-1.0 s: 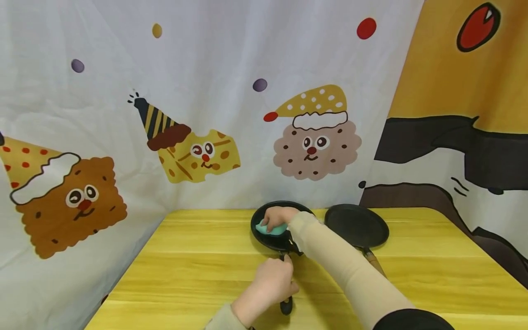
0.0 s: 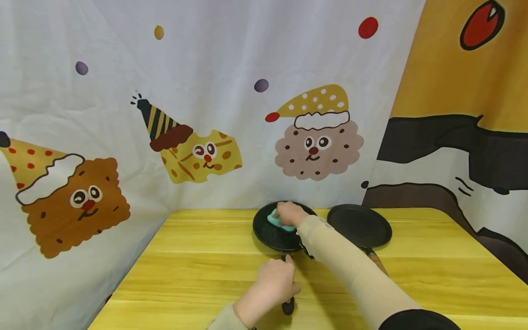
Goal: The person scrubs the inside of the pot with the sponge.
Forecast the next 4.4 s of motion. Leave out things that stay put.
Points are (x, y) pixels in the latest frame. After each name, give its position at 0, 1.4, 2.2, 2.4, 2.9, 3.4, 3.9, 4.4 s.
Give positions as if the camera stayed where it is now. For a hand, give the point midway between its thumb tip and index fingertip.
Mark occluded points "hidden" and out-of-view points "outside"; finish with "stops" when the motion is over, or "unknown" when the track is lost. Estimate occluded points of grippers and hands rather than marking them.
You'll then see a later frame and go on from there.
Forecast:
light teal sponge: (281, 221) (297, 235) (280, 239) (278, 239) (273, 238) (268, 238) (265, 228) (270, 221)
right hand: (277, 223) (291, 240) (276, 243) (273, 243) (267, 243) (263, 241) (262, 229) (269, 221)

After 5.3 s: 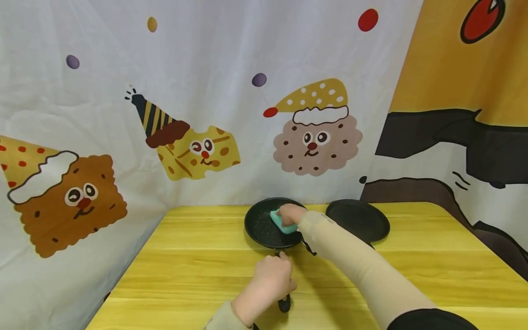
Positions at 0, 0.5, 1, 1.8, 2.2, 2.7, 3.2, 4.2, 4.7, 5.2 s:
light teal sponge: (284, 222) (289, 227) (287, 234) (280, 236) (274, 236) (268, 232) (268, 223) (285, 220) (285, 227) (279, 229)
right hand: (280, 220) (283, 228) (280, 236) (275, 241) (268, 241) (261, 234) (264, 225) (279, 221) (279, 230) (275, 235)

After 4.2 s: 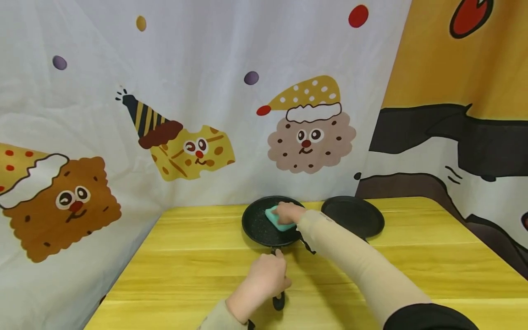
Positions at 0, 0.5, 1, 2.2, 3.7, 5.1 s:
light teal sponge: (280, 218) (281, 226) (275, 228) (326, 193) (400, 213) (406, 213)
right hand: (275, 219) (275, 228) (271, 233) (324, 193) (397, 212) unknown

